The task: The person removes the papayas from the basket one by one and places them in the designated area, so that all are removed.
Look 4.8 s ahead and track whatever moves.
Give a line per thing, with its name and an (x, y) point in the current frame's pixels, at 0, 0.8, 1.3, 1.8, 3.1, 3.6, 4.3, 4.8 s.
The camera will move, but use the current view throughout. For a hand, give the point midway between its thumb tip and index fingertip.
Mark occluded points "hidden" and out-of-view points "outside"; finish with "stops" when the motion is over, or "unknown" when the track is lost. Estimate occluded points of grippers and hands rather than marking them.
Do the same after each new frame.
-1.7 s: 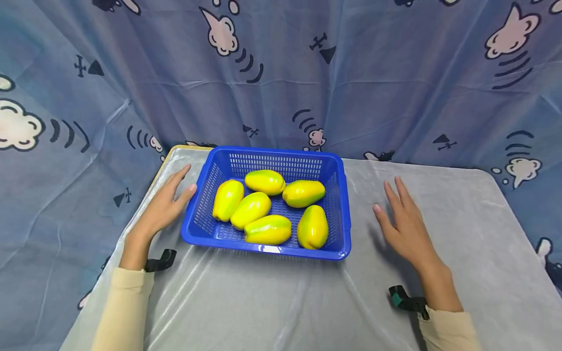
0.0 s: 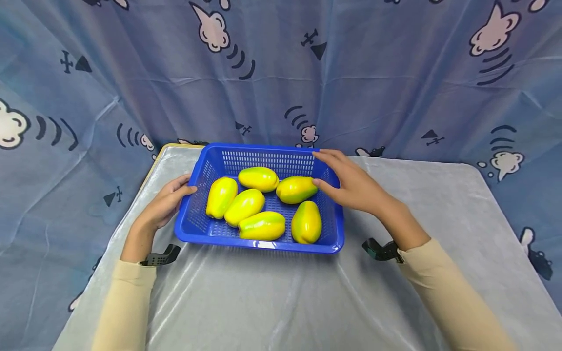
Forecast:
right hand: (323, 169) (302, 174) (297, 177) (294, 185) (297, 190) (296, 188) (299, 185) (300, 181)

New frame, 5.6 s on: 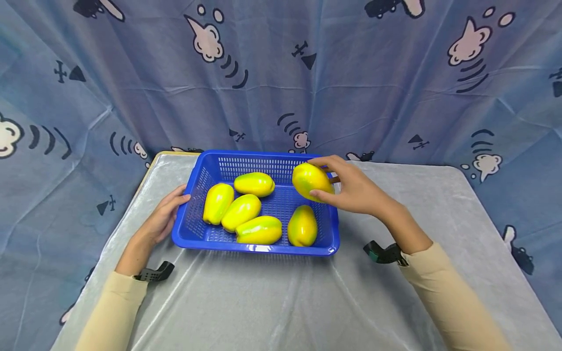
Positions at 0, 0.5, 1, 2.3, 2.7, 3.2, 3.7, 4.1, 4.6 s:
yellow-green papaya: (313, 182) (324, 179) (343, 177) (352, 191) (351, 192) (350, 193) (349, 191) stops
right hand: (319, 179) (335, 173) (355, 170) (368, 179) (366, 179) (364, 178) (363, 178) stops

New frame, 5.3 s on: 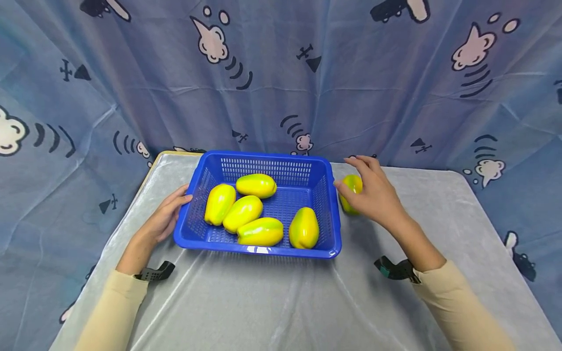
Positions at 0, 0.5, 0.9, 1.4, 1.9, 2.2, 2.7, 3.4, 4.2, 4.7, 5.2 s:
yellow-green papaya: (261, 232) (261, 232) (261, 232) (261, 232) (261, 232) (261, 232) (261, 232) (259, 233) (262, 233) (263, 228) (265, 221)
right hand: (350, 173) (329, 176) (306, 188) (284, 205) (271, 213) (267, 221) (263, 227) (263, 234) (266, 233) (266, 229) (270, 219)

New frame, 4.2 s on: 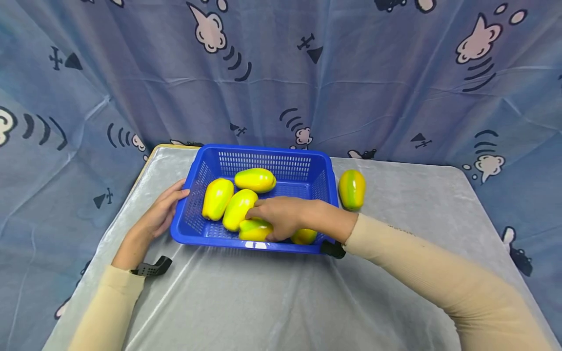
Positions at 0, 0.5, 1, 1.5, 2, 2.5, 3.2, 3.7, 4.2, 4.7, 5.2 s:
yellow-green papaya: (261, 229) (262, 224) (264, 217) (267, 209) (273, 198) (281, 193) (298, 187) (317, 180) (339, 179) (357, 179) (365, 178)
right hand: (265, 229) (265, 225) (269, 215) (272, 206) (282, 194) (290, 189) (311, 183) (332, 176) (354, 175) (371, 171) (379, 172)

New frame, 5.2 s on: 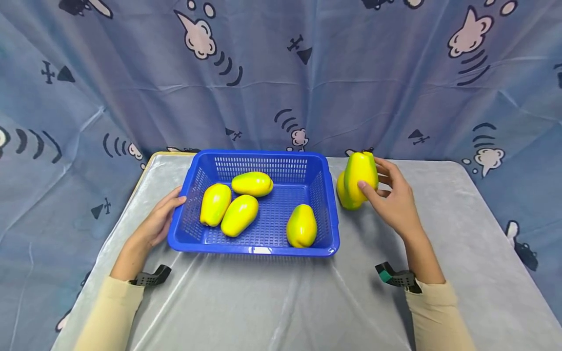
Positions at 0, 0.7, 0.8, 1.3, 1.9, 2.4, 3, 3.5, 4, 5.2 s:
yellow-green papaya: (361, 177) (377, 181) (377, 183) (382, 189) (379, 191) (380, 193) (378, 190) stops
right hand: (375, 170) (391, 171) (391, 172) (393, 178) (389, 182) (389, 181) (388, 183) (389, 182) (389, 179) (361, 169)

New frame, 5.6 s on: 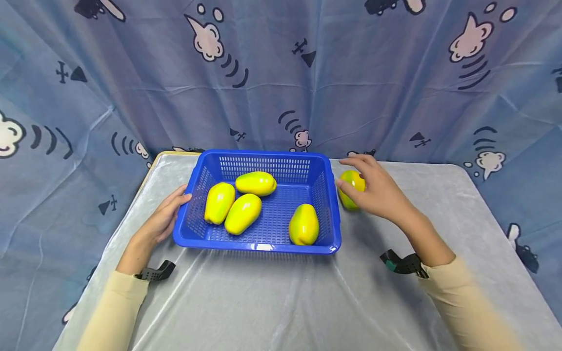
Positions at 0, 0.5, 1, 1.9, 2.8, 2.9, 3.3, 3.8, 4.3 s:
yellow-green papaya: (304, 225) (304, 225) (304, 225) (304, 225) (302, 228) (301, 228) (297, 227) (291, 228) (285, 227)
right hand: (348, 173) (327, 186) (309, 209) (298, 229) (304, 234) (305, 232) (300, 228) (297, 226) (292, 227)

